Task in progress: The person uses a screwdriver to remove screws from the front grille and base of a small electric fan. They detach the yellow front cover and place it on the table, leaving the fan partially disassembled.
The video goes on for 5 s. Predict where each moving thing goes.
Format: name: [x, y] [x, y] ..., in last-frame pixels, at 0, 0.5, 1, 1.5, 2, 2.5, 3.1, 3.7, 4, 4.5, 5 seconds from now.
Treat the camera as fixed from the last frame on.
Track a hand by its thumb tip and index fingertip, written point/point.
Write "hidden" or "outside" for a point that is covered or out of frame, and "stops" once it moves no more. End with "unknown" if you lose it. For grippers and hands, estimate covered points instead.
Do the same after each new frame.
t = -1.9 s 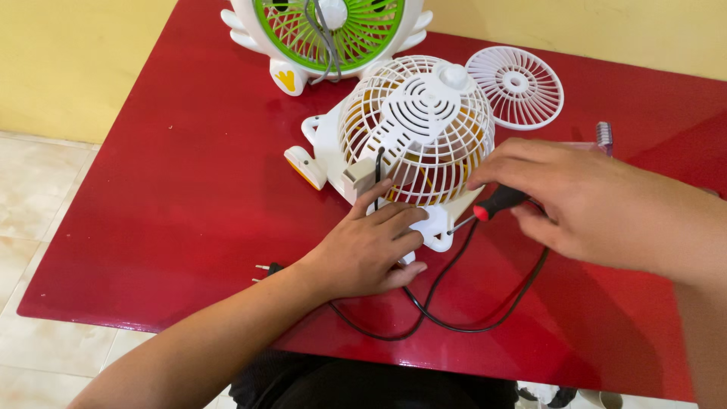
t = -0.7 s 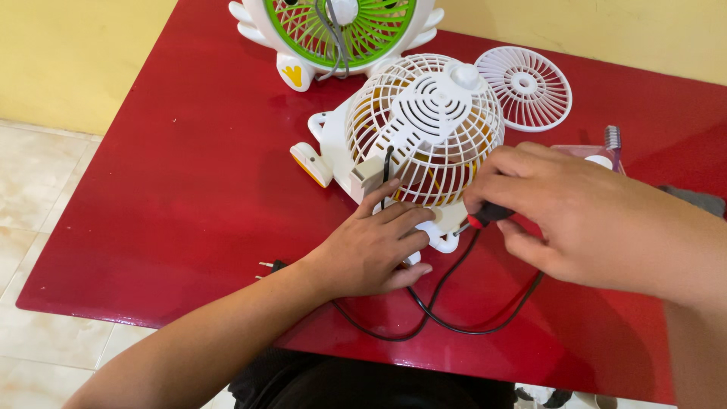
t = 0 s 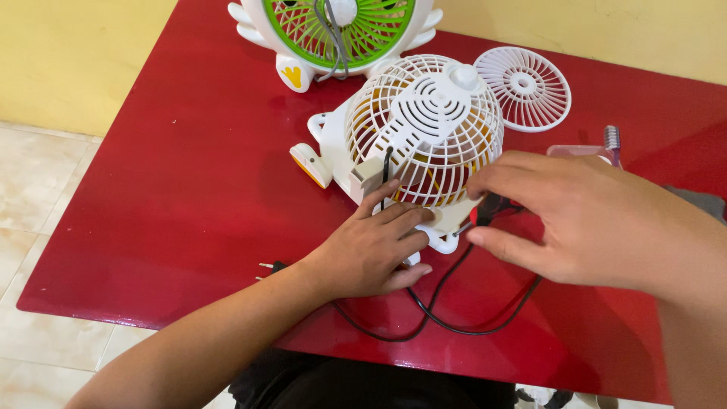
red and black screwdriver: [486, 210] [495, 204] [504, 195] [505, 203] [511, 222] [467, 237] [466, 238] [461, 239] [462, 240] [483, 232] [469, 241]
right hand: [477, 235]/[475, 186] [500, 224]/[481, 191] [491, 211]/[491, 160] [499, 219]/[490, 188] [500, 239]/[503, 219] [452, 245]/[472, 238] [455, 245]/[467, 236] [452, 251]/[458, 226] [453, 251]/[459, 225] [466, 243]/[471, 218] [457, 249]/[458, 221]

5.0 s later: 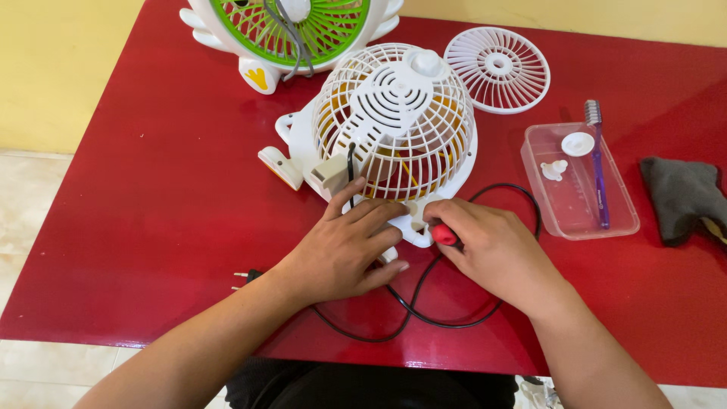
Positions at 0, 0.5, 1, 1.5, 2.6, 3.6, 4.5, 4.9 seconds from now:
white and yellow electric fan: [389, 133] [388, 134] [384, 131] [406, 152] [420, 116] [397, 163] [392, 163] [386, 163]
red and black screwdriver: [445, 235] [447, 229] [466, 223] [603, 171] [574, 181] [541, 210] [506, 196] [491, 193]
left hand: [405, 268]/[386, 247] [404, 268]/[390, 245] [399, 265]/[386, 245] [374, 257]/[359, 256] [335, 178]/[317, 154] [324, 171]/[309, 147] [439, 260]/[443, 176] [445, 235]/[462, 152]
right hand: [435, 244]/[433, 216] [437, 243]/[439, 212] [451, 233]/[452, 209] [577, 174]/[599, 162] [536, 159]/[563, 113] [633, 207]/[563, 201] [532, 188]/[507, 175] [487, 172]/[538, 172]

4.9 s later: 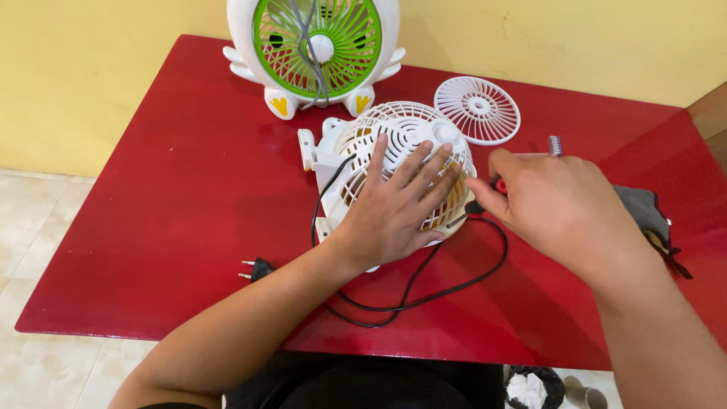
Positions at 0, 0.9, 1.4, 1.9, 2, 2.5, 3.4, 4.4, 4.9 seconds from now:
red and black screwdriver: [479, 202] [497, 197] [490, 193] [472, 203] [471, 202] [479, 191] [481, 194] [475, 198] [480, 197]
right hand: [476, 185]/[515, 186] [490, 202]/[494, 189] [483, 197]/[494, 180] [464, 187]/[509, 190] [461, 191]/[495, 187] [480, 209]/[463, 184] [471, 193]/[471, 172] [472, 211]/[461, 189] [486, 195]/[492, 181]

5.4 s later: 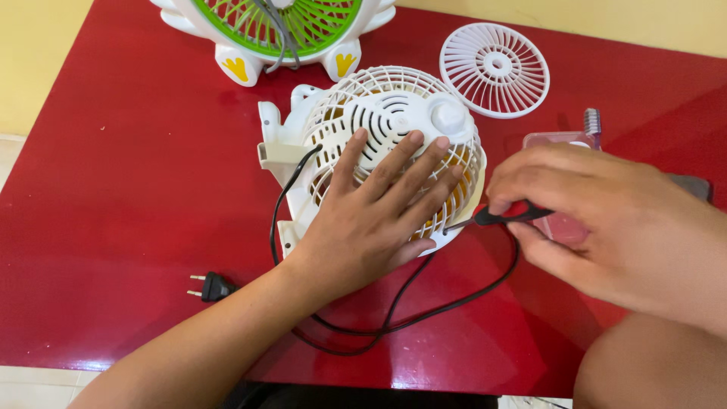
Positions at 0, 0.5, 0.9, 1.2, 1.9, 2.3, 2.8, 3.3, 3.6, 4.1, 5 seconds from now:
red and black screwdriver: [507, 212] [510, 207] [507, 213] [505, 208] [504, 223] [491, 223] [481, 212] [481, 224] [495, 224] [480, 229] [491, 218]
right hand: [518, 234]/[504, 204] [516, 225]/[511, 197] [512, 229]/[507, 199] [503, 226]/[502, 194] [475, 232]/[481, 192] [495, 243]/[475, 208] [471, 237]/[490, 203] [491, 228]/[499, 193] [483, 254]/[457, 223] [467, 250]/[456, 226] [486, 239]/[466, 204]

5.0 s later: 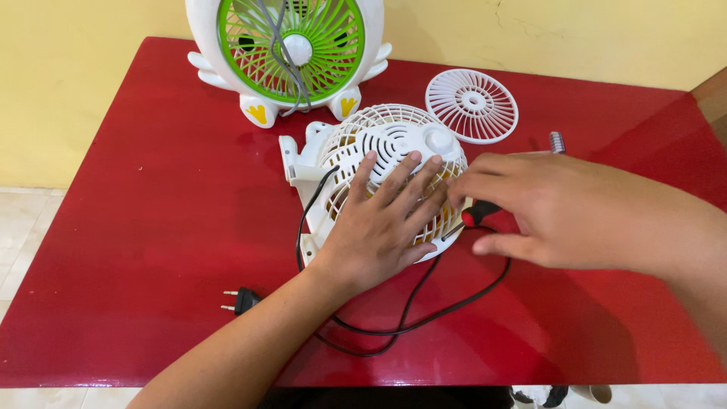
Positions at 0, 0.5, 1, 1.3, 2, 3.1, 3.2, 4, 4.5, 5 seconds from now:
white and yellow electric fan: [385, 177] [386, 176] [387, 175] [386, 176] [395, 183] [422, 105] [422, 101] [420, 118] [421, 124] [423, 127]
red and black screwdriver: [479, 212] [478, 213] [491, 213] [514, 198] [496, 218] [538, 82] [538, 76] [569, 41] [599, 34] [532, 34]
left hand: [429, 249]/[445, 185] [432, 249]/[452, 180] [430, 246]/[449, 182] [430, 246]/[450, 180] [326, 126]/[332, 109] [372, 174]/[340, 148] [365, 157]/[340, 139] [412, 14]/outside [395, 16]/[395, 11] [396, 14]/[401, 13]
right hand: [478, 230]/[457, 203] [482, 236]/[458, 202] [498, 231]/[483, 217] [520, 220]/[508, 188] [474, 177]/[464, 170] [480, 99]/[511, 7] [483, 91]/[515, 2] [555, 55]/outside [617, 63]/[666, 37] [531, 52]/[606, 33]

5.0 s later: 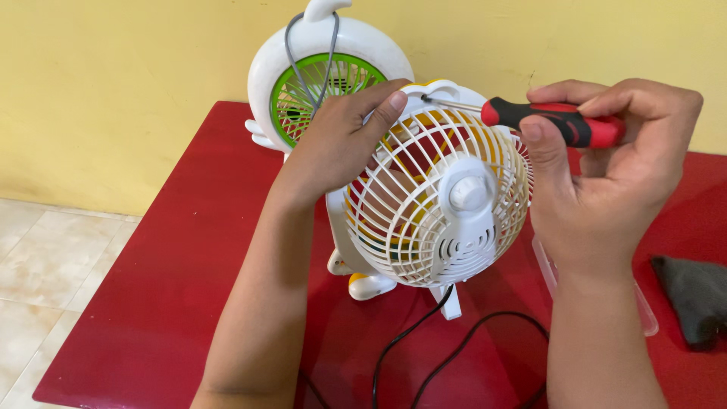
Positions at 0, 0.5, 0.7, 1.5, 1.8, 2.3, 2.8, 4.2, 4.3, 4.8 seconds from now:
white and yellow electric fan: [429, 190] [433, 190] [439, 188] [444, 185] [443, 186] [440, 182] [440, 189] [430, 179] stops
red and black screwdriver: [525, 117] [506, 133] [508, 134] [520, 130] [522, 136] [528, 137] [551, 133] [527, 116] [527, 125] [522, 119]
left hand: [402, 94]/[412, 89] [408, 95]/[414, 89] [419, 93]/[422, 84] [428, 99]/[426, 82] [430, 101]/[428, 82] [426, 100]/[420, 77] [418, 115]/[416, 94] [404, 105]/[413, 80] [401, 107]/[412, 81] [397, 109]/[409, 82]
right hand: [523, 133]/[598, 118] [506, 141]/[537, 130] [513, 133]/[535, 128] [537, 158]/[519, 140] [536, 136]/[542, 118] [526, 155]/[536, 112] [552, 142]/[581, 115] [569, 123]/[564, 116] [557, 136]/[557, 114] [551, 133]/[552, 107]

